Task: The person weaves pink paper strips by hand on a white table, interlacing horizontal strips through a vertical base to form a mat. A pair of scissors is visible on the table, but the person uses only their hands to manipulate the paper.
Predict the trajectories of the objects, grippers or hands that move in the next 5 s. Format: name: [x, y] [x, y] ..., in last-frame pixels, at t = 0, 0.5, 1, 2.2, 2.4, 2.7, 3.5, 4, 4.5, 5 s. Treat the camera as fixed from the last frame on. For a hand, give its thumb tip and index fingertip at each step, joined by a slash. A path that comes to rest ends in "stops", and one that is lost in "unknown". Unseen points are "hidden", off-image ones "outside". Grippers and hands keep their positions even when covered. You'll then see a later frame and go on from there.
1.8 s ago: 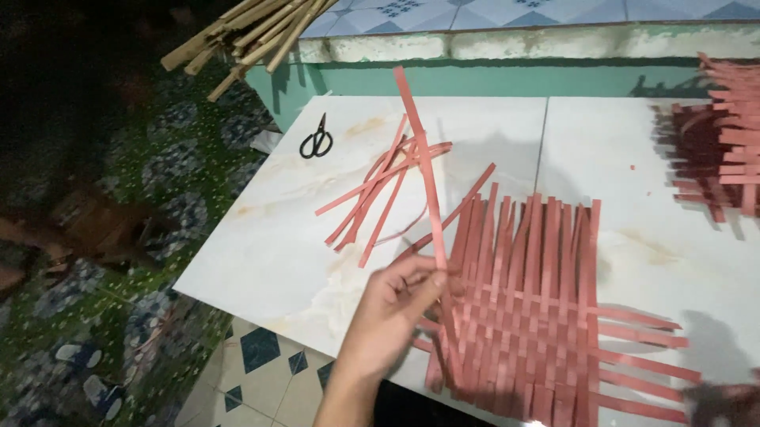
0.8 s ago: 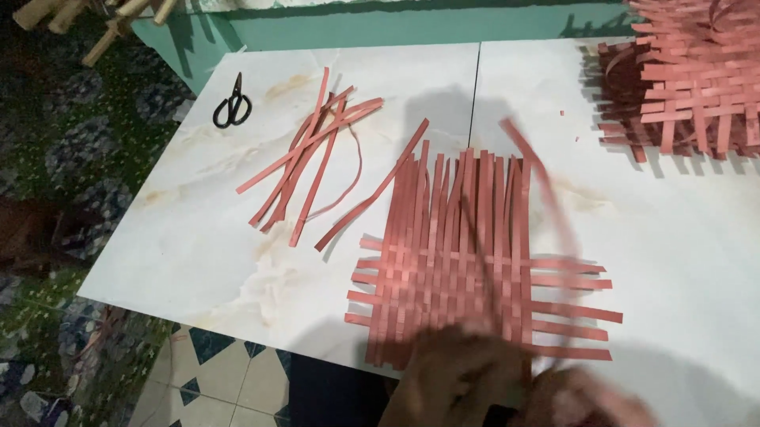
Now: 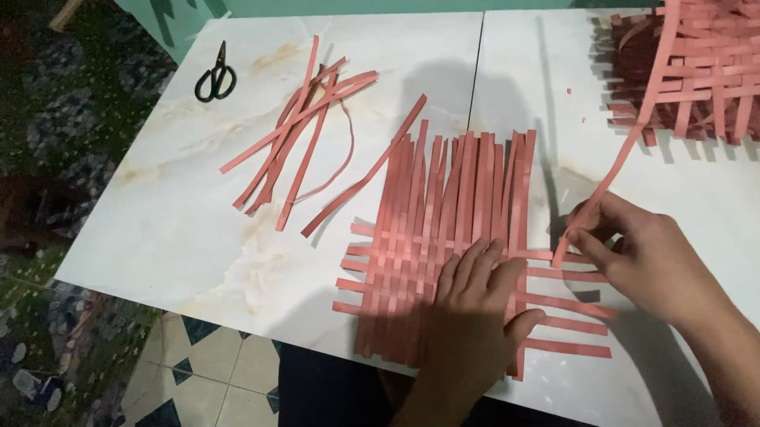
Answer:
pink paper strip: [635, 133] [637, 139] [578, 158] [582, 191] [607, 175] [614, 189] [561, 220] [563, 221] [572, 213] [591, 217]
left hand: [543, 318]/[521, 267] [538, 312]/[526, 299] [533, 306]/[528, 308] [521, 304]/[531, 307] [506, 315]/[535, 302] [518, 323]/[538, 300] [537, 335]/[536, 302] stops
right hand: [573, 234]/[575, 239] [561, 237]/[561, 242] [559, 213]/[567, 242] [570, 243]/[582, 242] [579, 250]/[585, 252] [573, 257]/[571, 256] [569, 244]/[557, 233] [574, 245]/[553, 210] [573, 248]/[557, 226] [573, 266]/[587, 279]

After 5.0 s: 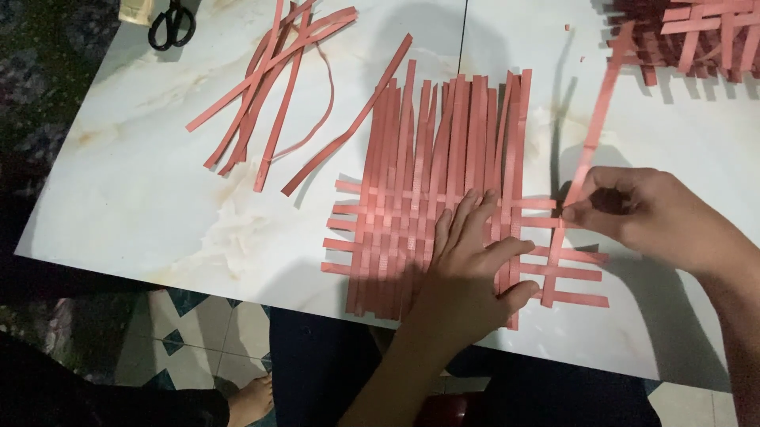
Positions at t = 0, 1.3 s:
pink paper strip: [587, 161] [524, 191]
left hand: [533, 286]/[529, 252] [507, 278]/[527, 219]
right hand: [566, 215]/[579, 227] [524, 307]/[524, 203]

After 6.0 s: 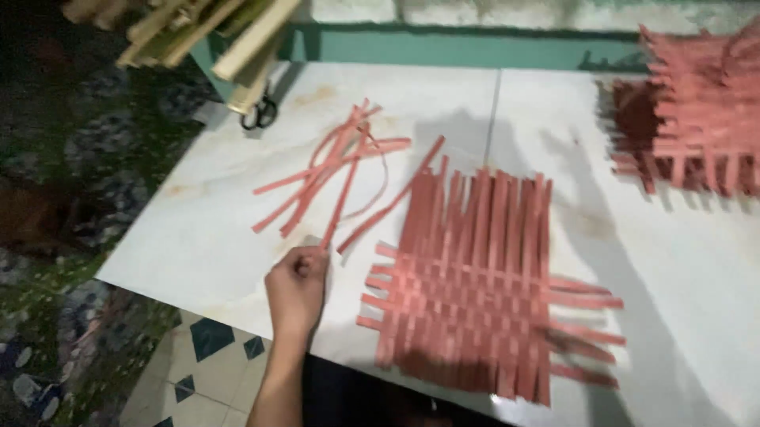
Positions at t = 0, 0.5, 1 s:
pink paper strip: [346, 190] [392, 126] hidden
left hand: [320, 252]/[321, 252] [277, 265]/[297, 255] [536, 405]/[535, 405]

